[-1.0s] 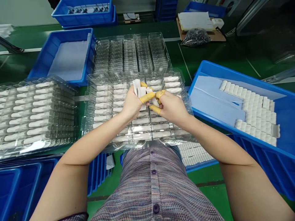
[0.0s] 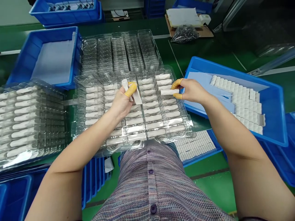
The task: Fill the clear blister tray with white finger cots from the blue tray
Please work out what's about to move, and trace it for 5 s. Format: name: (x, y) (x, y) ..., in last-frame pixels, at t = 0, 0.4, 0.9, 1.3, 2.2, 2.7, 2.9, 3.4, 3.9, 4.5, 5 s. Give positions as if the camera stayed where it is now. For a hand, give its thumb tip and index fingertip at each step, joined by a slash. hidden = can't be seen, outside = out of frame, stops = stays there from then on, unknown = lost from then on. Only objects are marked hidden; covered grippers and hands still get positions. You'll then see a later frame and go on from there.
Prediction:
white finger cot: (136, 95) (143, 95) (148, 99) (145, 96) (171, 99) stops
white finger cot: (126, 87) (127, 87) (129, 88) (132, 94) (139, 91) (149, 96) (151, 98) (147, 100) (175, 103) (172, 108) (172, 108)
left hand: (138, 82)/(133, 86) (142, 85)/(137, 86) (144, 86)/(141, 86) (155, 100)/(140, 97) (141, 82)/(142, 87) (150, 94)/(146, 94) (152, 98)/(151, 96) (149, 98)/(152, 84) (155, 115)/(155, 100) (136, 100)/(140, 83) (131, 106)/(138, 87)
right hand: (174, 95)/(172, 90) (169, 94)/(168, 93) (149, 106)/(151, 102) (146, 108)/(151, 104) (178, 100)/(175, 96) (158, 104)/(152, 106) (154, 106)/(154, 106) (153, 104)/(150, 103) (180, 106)/(180, 100) (205, 85)/(202, 80) (220, 81)/(224, 82)

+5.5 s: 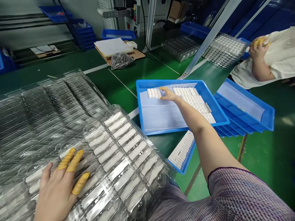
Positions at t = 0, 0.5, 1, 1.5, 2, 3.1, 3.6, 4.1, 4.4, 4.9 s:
white finger cot: (159, 93) (156, 93) (153, 92) (149, 93) (108, 175) hidden (100, 189) (94, 205) (71, 193) (64, 202)
white finger cot: (156, 93) (153, 93) (151, 93) (143, 108) (102, 180) hidden (91, 192) (84, 204) (52, 207) (38, 220)
white finger cot: (153, 93) (150, 93) (150, 93) (141, 109) (96, 185) hidden (80, 197) (76, 208) (40, 215) outside
white finger cot: (149, 93) (148, 93) (149, 93) (139, 110) (88, 192) hidden (67, 212) (68, 212) outside outside
left hand: (85, 174)/(81, 151) (83, 173)/(80, 152) (84, 172)/(81, 152) (86, 171)/(81, 150) (60, 207)/(84, 154) (99, 193)/(90, 174) outside/(60, 191) outside/(87, 174) (63, 220)/(73, 180) (60, 216)/(62, 190)
right hand: (160, 99)/(157, 90) (158, 100)/(151, 88) (154, 99)/(148, 87) (148, 99)/(144, 89) (111, 193)/(55, 186) outside/(69, 207) (60, 193)/(70, 198) (53, 197)/(69, 187) (64, 188)/(66, 174) (72, 211)/(83, 190)

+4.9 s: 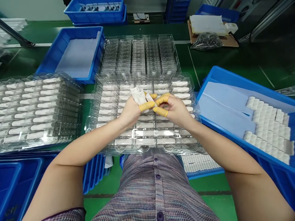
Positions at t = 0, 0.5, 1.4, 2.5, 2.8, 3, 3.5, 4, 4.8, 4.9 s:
white finger cot: (151, 101) (150, 104) (160, 97) (186, 125) hidden hidden hidden hidden hidden hidden
white finger cot: (142, 98) (136, 96) (142, 101) (151, 107) (164, 111) (165, 111) (158, 111) (186, 117) hidden hidden
white finger cot: (138, 96) (137, 95) (136, 94) (149, 98) (154, 105) (152, 104) (145, 100) (152, 96) (171, 118) (169, 115)
white finger cot: (134, 95) (134, 94) (134, 93) (141, 97) (146, 102) (144, 103) (138, 99) (140, 101) (155, 114) (153, 110)
left hand: (157, 101)/(150, 96) (151, 99)/(147, 95) (155, 97)/(147, 94) (158, 103)/(154, 102) (165, 109)/(159, 108) (166, 110)/(161, 106) (156, 105)/(158, 96) (152, 92)/(149, 94) (169, 120)/(161, 114) (168, 117)/(162, 109)
right hand: (152, 109)/(156, 106) (150, 109)/(147, 109) (159, 96)/(158, 92) (186, 128)/(185, 123) (179, 116)/(173, 115) (164, 116)/(166, 118) (162, 113)/(156, 112) (187, 124)/(187, 116) (174, 122)/(170, 124) (167, 122)/(169, 124)

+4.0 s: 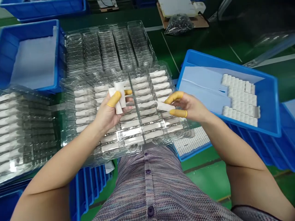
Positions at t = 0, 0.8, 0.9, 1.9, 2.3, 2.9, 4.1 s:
white finger cot: (166, 107) hidden hidden (172, 123) stops
white finger cot: (121, 94) (147, 113) (145, 110) (178, 130) stops
white finger cot: (115, 101) (133, 111) (130, 108) (130, 104) (134, 106) (140, 107) (144, 115)
left hand: (124, 89)/(125, 91) (147, 115)/(140, 110) (146, 112)/(140, 104) (131, 92)/(132, 96) (133, 99)/(131, 102) (135, 106)/(132, 101) (131, 106)/(139, 92)
right hand: (168, 114)/(167, 106) (152, 116)/(151, 118) (146, 117)/(151, 118) (184, 130)/(179, 128) (183, 128)/(183, 132) (152, 113)/(149, 116) (152, 125)/(155, 117)

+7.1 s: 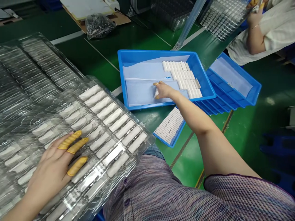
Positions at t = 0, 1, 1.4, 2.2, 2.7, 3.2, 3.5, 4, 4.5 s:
white finger cot: (159, 93) outside outside (24, 201) (23, 203) outside outside outside outside
white finger cot: hidden (20, 190) (35, 179) (55, 169) (46, 171) outside outside outside outside
white finger cot: hidden (12, 197) (29, 185) (42, 175) (37, 174) outside outside outside outside
white finger cot: (156, 93) (2, 208) (21, 195) (29, 187) (30, 176) outside outside outside outside
left hand: (83, 154)/(87, 137) (48, 177)/(42, 167) (52, 170)/(48, 166) (46, 197)/(12, 158) (30, 184)/(51, 151) (29, 178)/(26, 160) outside/(3, 163) outside outside
right hand: (157, 99)/(154, 84) (28, 199)/outside (26, 202)/(2, 197) (35, 169)/(36, 173) (2, 163)/(30, 155) (6, 158)/(24, 153) (17, 185)/(35, 165) (19, 189)/(45, 166) (13, 189)/(40, 168)

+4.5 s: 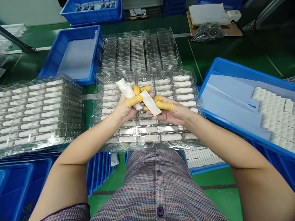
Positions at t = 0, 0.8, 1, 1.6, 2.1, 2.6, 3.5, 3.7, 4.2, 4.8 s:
white finger cot: (151, 103) (168, 130) (171, 128) stops
white finger cot: (131, 95) (140, 94) (143, 98) (159, 102) (156, 107) (170, 114) hidden hidden (169, 121) (169, 121)
white finger cot: (126, 90) (129, 87) (132, 89) (143, 102) (139, 102) (146, 97) (159, 105) (157, 107) (170, 110) hidden
white finger cot: (122, 86) (126, 84) (129, 86) (133, 95) (130, 92) (128, 90) (143, 99) (139, 96) (137, 92) (156, 101)
left hand: (148, 97)/(136, 95) (145, 85)/(140, 87) (148, 93)/(144, 91) (155, 98)/(146, 97) (153, 104)/(140, 100) (142, 86)/(140, 89) (157, 103)/(158, 95) (155, 101)/(156, 94) (142, 83)/(146, 88) (154, 99)/(151, 97)
right hand: (152, 103)/(154, 104) (174, 129)/(172, 131) (167, 123)/(165, 123) (156, 108)/(159, 107) (158, 106)/(153, 107) (171, 118)/(170, 113) (161, 112)/(168, 112) (159, 107)/(159, 110) (171, 114)/(171, 108) (161, 108)/(158, 107)

